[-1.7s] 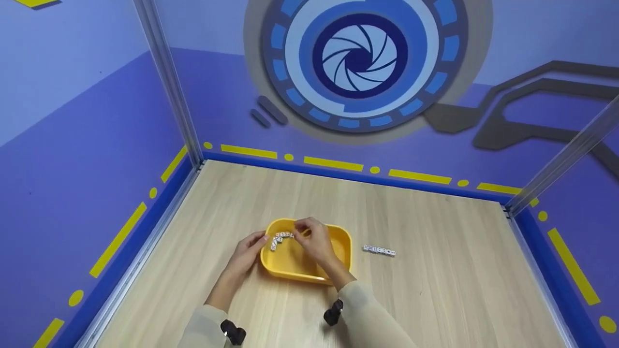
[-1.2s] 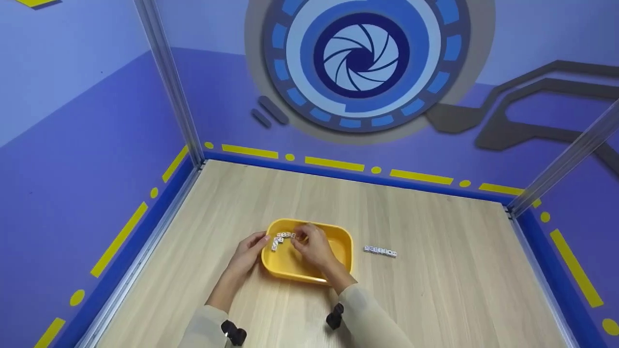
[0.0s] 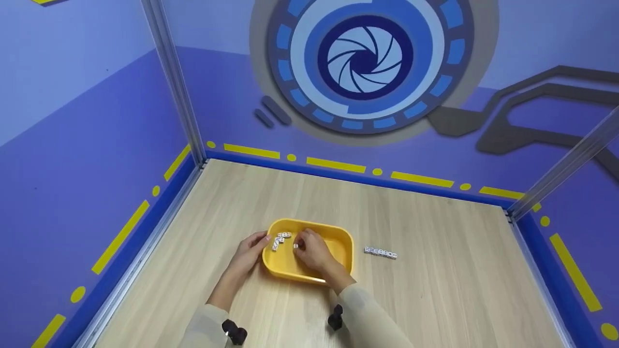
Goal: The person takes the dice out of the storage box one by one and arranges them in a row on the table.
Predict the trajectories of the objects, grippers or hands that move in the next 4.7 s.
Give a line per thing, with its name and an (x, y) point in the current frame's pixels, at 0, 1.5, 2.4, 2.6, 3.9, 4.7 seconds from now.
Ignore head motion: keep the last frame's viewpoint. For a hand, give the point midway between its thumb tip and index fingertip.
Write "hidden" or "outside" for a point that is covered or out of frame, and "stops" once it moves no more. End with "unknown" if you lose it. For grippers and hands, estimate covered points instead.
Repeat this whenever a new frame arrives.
small white die: (296, 246) (372, 237) (403, 257) stops
right hand: (299, 249) (373, 240) (405, 260) (403, 261) (401, 260) (402, 252)

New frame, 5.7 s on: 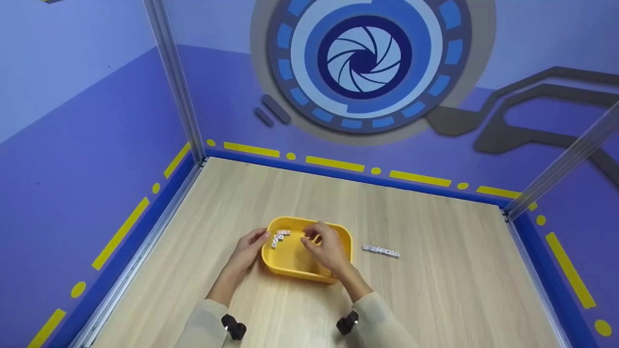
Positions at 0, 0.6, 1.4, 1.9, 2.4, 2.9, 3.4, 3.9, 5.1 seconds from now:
small white die: (274, 245) (274, 245) (274, 245) (274, 247) (273, 249) (287, 248) (332, 240) (375, 239) (403, 256)
right hand: (307, 239) (283, 242) (280, 249) (278, 251) (277, 252) (291, 253) (335, 245) (377, 244) (404, 259)

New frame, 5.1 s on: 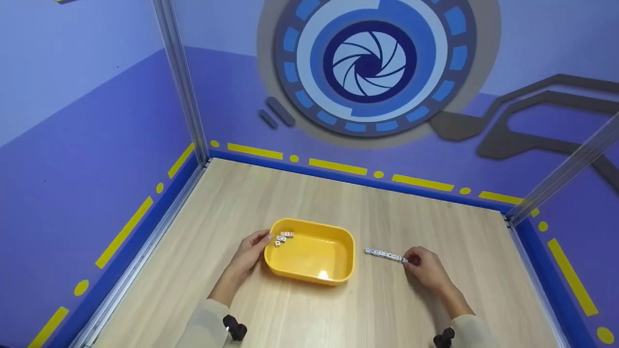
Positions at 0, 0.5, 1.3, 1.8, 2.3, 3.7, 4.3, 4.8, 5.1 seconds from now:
small white die: (278, 243) (278, 243) (278, 243) (278, 243) (278, 243) (278, 248) (281, 247) (305, 242) (335, 235)
right hand: (407, 264) (405, 263) (406, 255) (353, 243) (302, 243) (282, 250) (285, 252) (309, 247) (337, 239)

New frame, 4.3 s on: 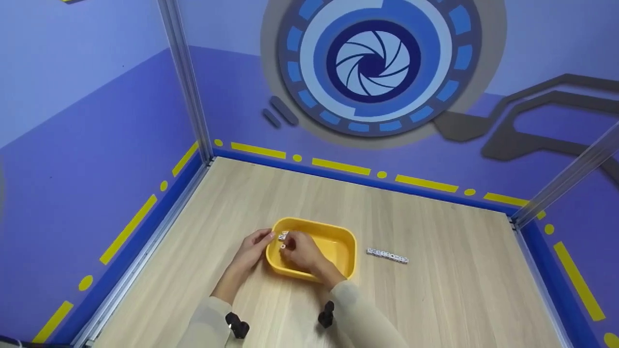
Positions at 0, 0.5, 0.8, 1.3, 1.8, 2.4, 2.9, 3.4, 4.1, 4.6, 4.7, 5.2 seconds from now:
small white die: (282, 246) (307, 241) (336, 234) (382, 239) (411, 254) (413, 262) stops
right hand: (286, 251) (311, 246) (339, 239) (385, 243) (414, 258) (416, 266) (413, 266) (412, 265) (410, 264) (402, 252) (391, 247) (329, 236)

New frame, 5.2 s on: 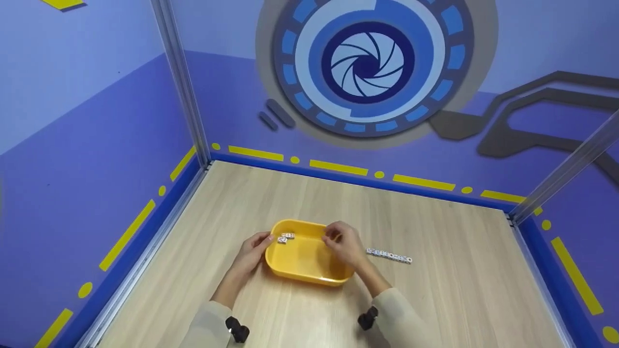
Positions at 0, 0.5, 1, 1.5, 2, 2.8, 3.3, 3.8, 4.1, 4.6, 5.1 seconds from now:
small white die: (284, 240) (284, 240) (284, 240) (284, 240) (286, 246) (287, 251) (347, 240) (410, 251) (421, 257) (416, 262) (414, 262)
right hand: (328, 237) (299, 234) (292, 239) (290, 247) (290, 250) (289, 256) (348, 244) (412, 253) (421, 260) (417, 266) (415, 266)

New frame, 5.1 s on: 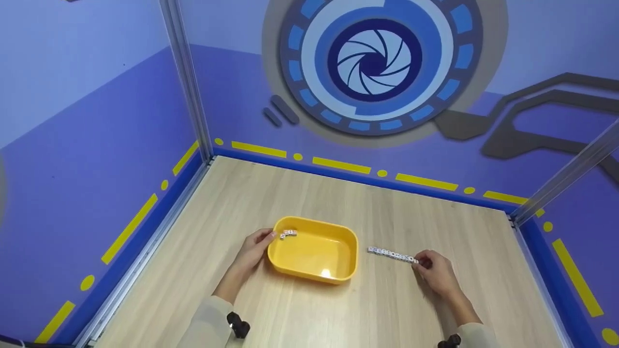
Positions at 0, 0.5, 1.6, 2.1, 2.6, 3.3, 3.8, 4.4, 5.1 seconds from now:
small white die: (294, 232) (294, 232) (294, 232) (294, 232) (294, 232) (294, 232) (294, 234) (294, 243) (326, 228)
right hand: (417, 265) (416, 263) (387, 242) (337, 238) (309, 233) (299, 238) (299, 242) (299, 246) (328, 231)

